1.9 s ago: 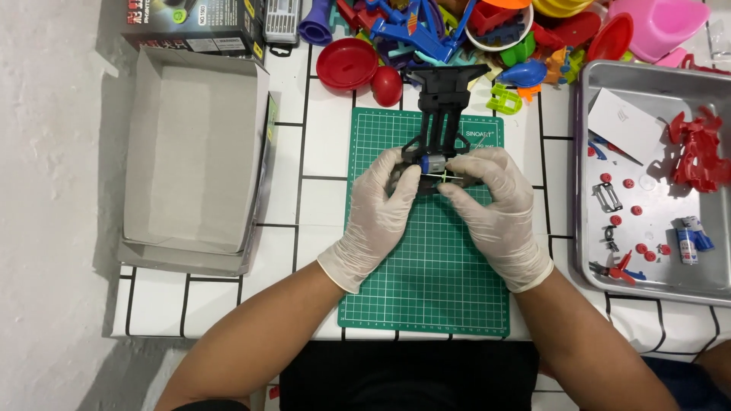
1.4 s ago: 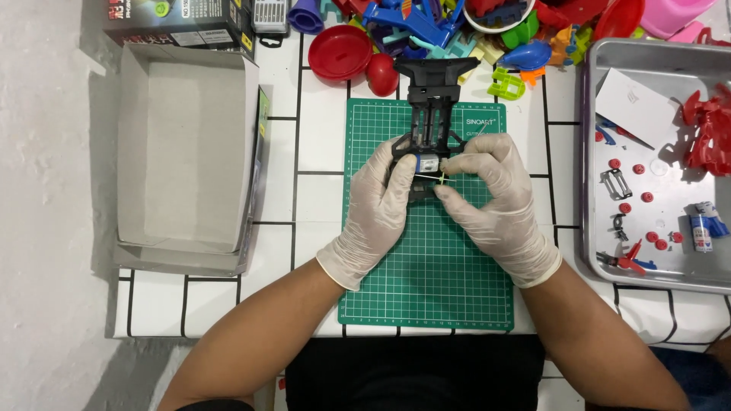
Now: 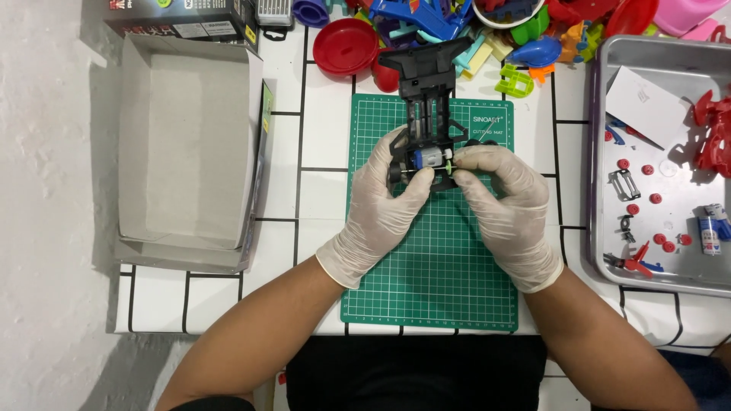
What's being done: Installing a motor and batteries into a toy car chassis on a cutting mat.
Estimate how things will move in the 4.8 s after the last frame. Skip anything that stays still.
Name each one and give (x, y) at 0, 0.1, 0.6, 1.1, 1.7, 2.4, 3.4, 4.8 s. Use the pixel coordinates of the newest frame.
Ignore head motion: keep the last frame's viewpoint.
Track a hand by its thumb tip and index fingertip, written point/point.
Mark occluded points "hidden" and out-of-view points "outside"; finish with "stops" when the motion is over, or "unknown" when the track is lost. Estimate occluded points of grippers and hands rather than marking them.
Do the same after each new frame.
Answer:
black toy car chassis: (427, 119) (427, 114) (427, 116) (426, 129) (427, 125) (432, 122) (429, 115) (387, 107)
left hand: (430, 169)/(418, 134) (428, 169)/(418, 134) (431, 170)/(411, 129) (443, 175)/(414, 137) (434, 175)/(415, 129) (428, 175)/(416, 132) (440, 172)/(408, 127) (395, 135)/(392, 115)
right hand: (454, 171)/(460, 161) (461, 168)/(465, 158) (456, 172)/(469, 156) (448, 178)/(464, 164) (451, 173)/(463, 160) (464, 162)/(476, 151) (468, 160)/(477, 147) (498, 140)/(499, 116)

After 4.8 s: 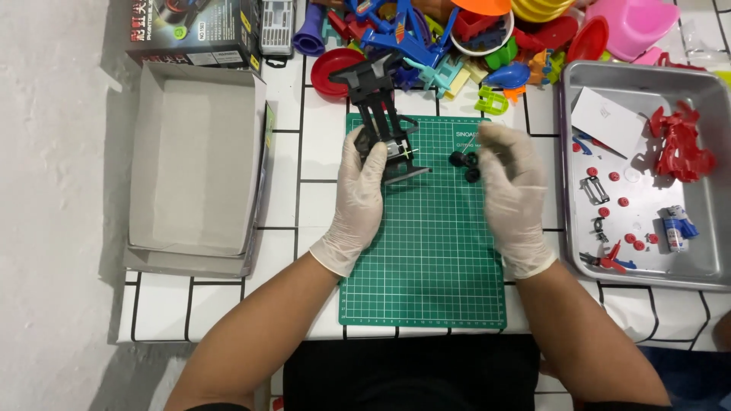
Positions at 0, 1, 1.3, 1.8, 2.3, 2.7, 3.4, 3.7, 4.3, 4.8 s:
black toy car chassis: (380, 120) (405, 137) (408, 135) (417, 138) (420, 141) (424, 142) (415, 136) (405, 134) (408, 141) (409, 142)
small black wheel: (472, 175) (437, 179) (441, 174) (440, 174) (440, 176) (440, 177) (440, 170) (434, 172) (441, 176) (440, 176)
left hand: (388, 144)/(384, 127) (414, 159)/(400, 140) (413, 160)/(401, 140) (419, 164)/(408, 141) (419, 169)/(408, 144) (417, 170)/(409, 145) (424, 165)/(408, 144) (420, 161)/(402, 145) (423, 165)/(404, 153) (424, 165)/(404, 152)
right hand: (479, 148)/(478, 127) (435, 191)/(438, 154) (439, 186)/(455, 144) (440, 185)/(458, 146) (445, 183)/(459, 156) (443, 183)/(459, 161) (439, 179)/(447, 154) (459, 164)/(444, 164) (456, 166)/(442, 183) (448, 171)/(435, 165)

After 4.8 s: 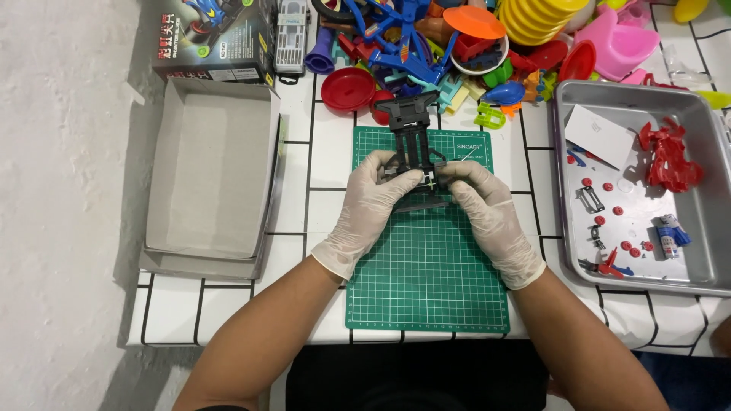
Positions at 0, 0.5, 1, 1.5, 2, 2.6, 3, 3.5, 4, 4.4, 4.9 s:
black toy car chassis: (413, 151) (413, 151) (418, 154) (419, 155) (415, 153) (395, 139) (399, 142) (403, 146) (400, 148) (425, 165) (421, 170)
small black wheel: (443, 183) (443, 183) (445, 186) (444, 185) (443, 185) (424, 168) (425, 176) (428, 180) (426, 179) (449, 194) (445, 202)
left hand: (428, 172)/(409, 160) (427, 173)/(409, 162) (430, 175)/(411, 162) (429, 177)/(413, 163) (428, 176)/(412, 162) (408, 156)/(390, 136) (415, 167)/(394, 135) (408, 161)/(395, 133) (387, 155)/(392, 136) (414, 174)/(417, 152) (411, 173)/(415, 158)
right hand: (450, 178)/(438, 173) (454, 178)/(443, 179) (447, 179)/(438, 192) (446, 184)/(439, 183) (437, 190)/(435, 180) (521, 159)/(528, 135) (457, 178)/(475, 131) (456, 178)/(479, 127) (492, 158)/(482, 152) (488, 162)/(485, 194) (474, 169)/(474, 195)

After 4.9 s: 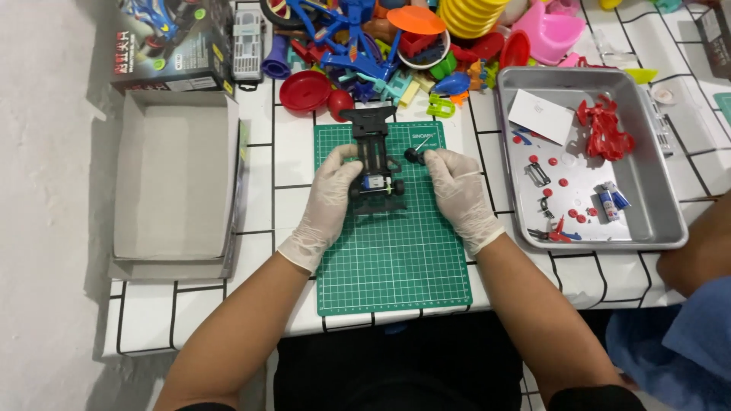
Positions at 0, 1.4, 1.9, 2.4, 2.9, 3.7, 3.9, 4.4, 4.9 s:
black toy car chassis: (373, 159) (368, 164) (359, 162) (359, 163) (365, 163) (365, 158) stops
small black wheel: (399, 186) (390, 192) (384, 182) hidden hidden hidden hidden hidden hidden
blue and white battery: (608, 204) (497, 170) (367, 145) (359, 156) (359, 154) (363, 154) stops
left hand: (364, 162)/(367, 148) (349, 154)/(366, 143) (347, 149)/(356, 129) (350, 149)/(357, 125) (353, 154)/(360, 127) (350, 155)/(357, 129) (357, 153)/(361, 123) (369, 159)/(371, 131) (368, 150)/(371, 125)
right hand: (427, 156)/(430, 180) (501, 170)/(505, 155) (374, 149)/(372, 133) (361, 174)/(362, 155) (359, 172)/(360, 154) (361, 171)/(375, 157) (362, 170)/(377, 160) (366, 169)/(384, 163) (364, 168)/(378, 160)

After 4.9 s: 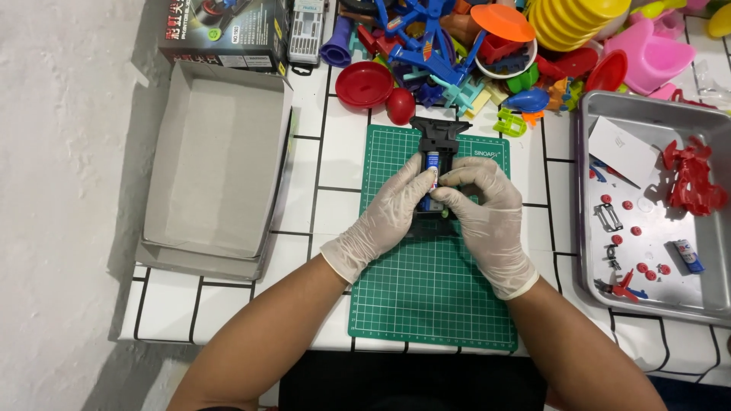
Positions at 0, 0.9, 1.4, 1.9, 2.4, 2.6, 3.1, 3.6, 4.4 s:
black toy car chassis: (435, 176) (436, 178) (442, 180) (447, 193) (447, 195) (443, 192) (441, 189) (446, 194) (447, 198)
small black wheel: hidden hidden (462, 215) (462, 228) (464, 228) (467, 226) (470, 222) (471, 228) (474, 233)
blue and white battery: (432, 171) (434, 172) (434, 174) (442, 184) (439, 186) (435, 182) (432, 178) (440, 188) (442, 191)
left hand: (438, 171)/(443, 140) (433, 174)/(444, 151) (448, 176)/(455, 151) (452, 191)/(461, 162) (449, 195)/(453, 168) (452, 191)/(451, 167) (447, 183)/(448, 167) (455, 198)/(458, 180) (456, 202)/(461, 183)
right hand: (431, 190)/(446, 182) (430, 190)/(439, 188) (468, 166)/(476, 152) (433, 181)/(440, 162) (433, 181)/(438, 161) (461, 167)/(464, 143) (462, 167)/(452, 157) (461, 174)/(450, 156) (464, 179)/(450, 160)

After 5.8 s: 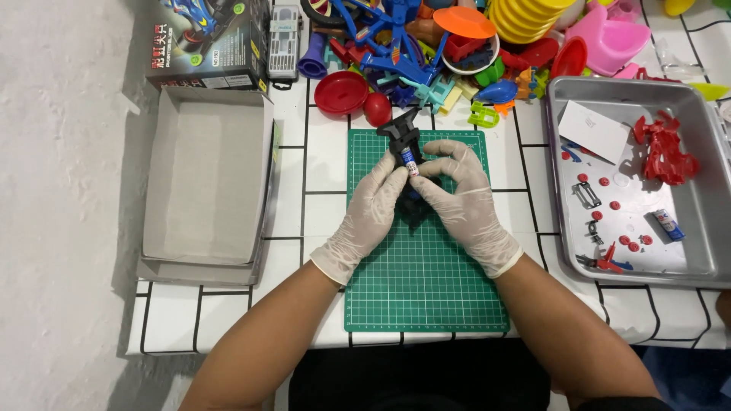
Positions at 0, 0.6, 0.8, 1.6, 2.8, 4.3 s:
black toy car chassis: (409, 169) (407, 177) (415, 186) (419, 200) (419, 211) (418, 219)
left hand: (409, 164)/(407, 137) (389, 165)/(394, 143) (417, 180)/(420, 152) (423, 192)/(426, 155) (424, 177)/(436, 161) (427, 181)/(435, 181)
right hand: (411, 179)/(417, 173) (438, 175)/(434, 156) (424, 171)/(427, 143) (432, 172)/(424, 159) (427, 177)/(421, 167) (437, 186)/(427, 176)

